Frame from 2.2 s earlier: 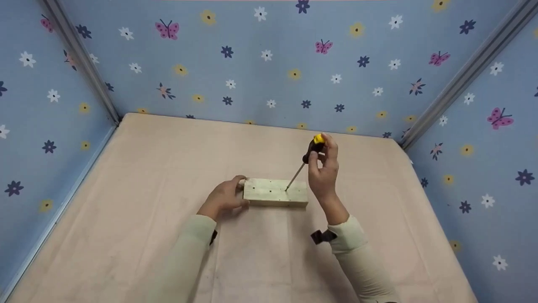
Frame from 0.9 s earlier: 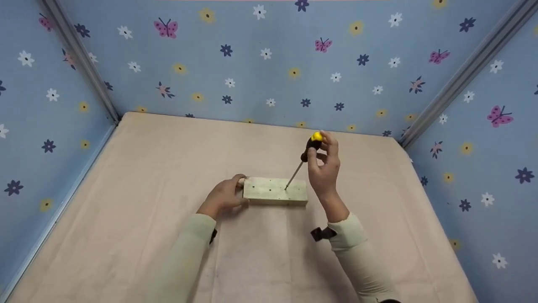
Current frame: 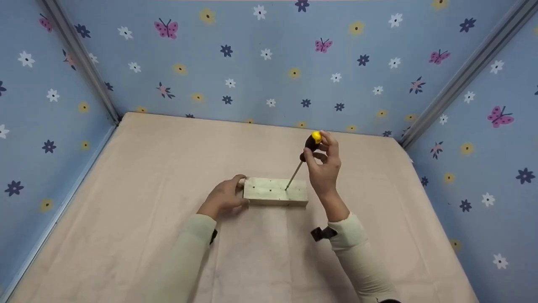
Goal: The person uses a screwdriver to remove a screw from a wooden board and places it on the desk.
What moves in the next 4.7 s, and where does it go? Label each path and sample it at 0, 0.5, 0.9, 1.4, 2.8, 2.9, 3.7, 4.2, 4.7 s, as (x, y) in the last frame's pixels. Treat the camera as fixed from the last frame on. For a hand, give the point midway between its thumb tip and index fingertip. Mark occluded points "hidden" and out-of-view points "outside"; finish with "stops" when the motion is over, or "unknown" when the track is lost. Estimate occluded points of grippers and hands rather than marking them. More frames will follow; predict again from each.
black and yellow screwdriver: (303, 158) (306, 156) (309, 157) (316, 160) (336, 168) (337, 169) (338, 182) (337, 190) (335, 194)
right hand: (307, 137) (310, 133) (312, 132) (319, 130) (334, 135) (333, 137) (329, 150) (328, 158) (325, 164)

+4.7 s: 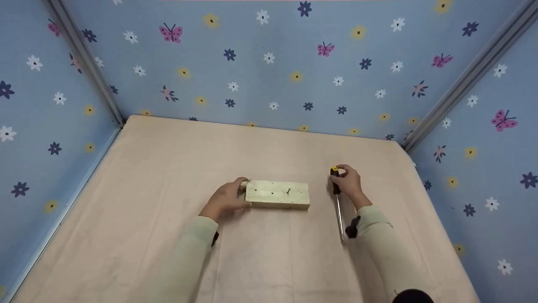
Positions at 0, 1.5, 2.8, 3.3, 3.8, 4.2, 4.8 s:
left hand: (244, 187) (245, 187) (244, 187) (260, 177) (287, 181) (286, 183) (285, 185)
right hand: (327, 167) (327, 171) (299, 185) stops

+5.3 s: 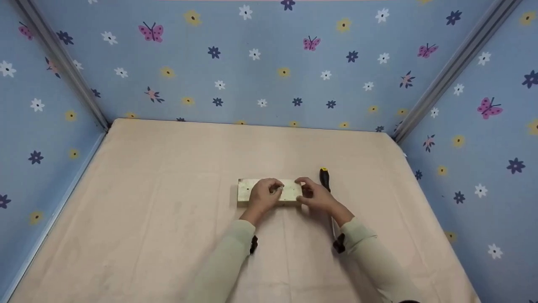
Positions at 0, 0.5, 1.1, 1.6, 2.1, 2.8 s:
small dark screw: (281, 188) (281, 187) (281, 184) (265, 180) (234, 180) (226, 191)
left hand: (277, 184) (277, 183) (275, 180) (258, 175) (228, 176) (218, 187)

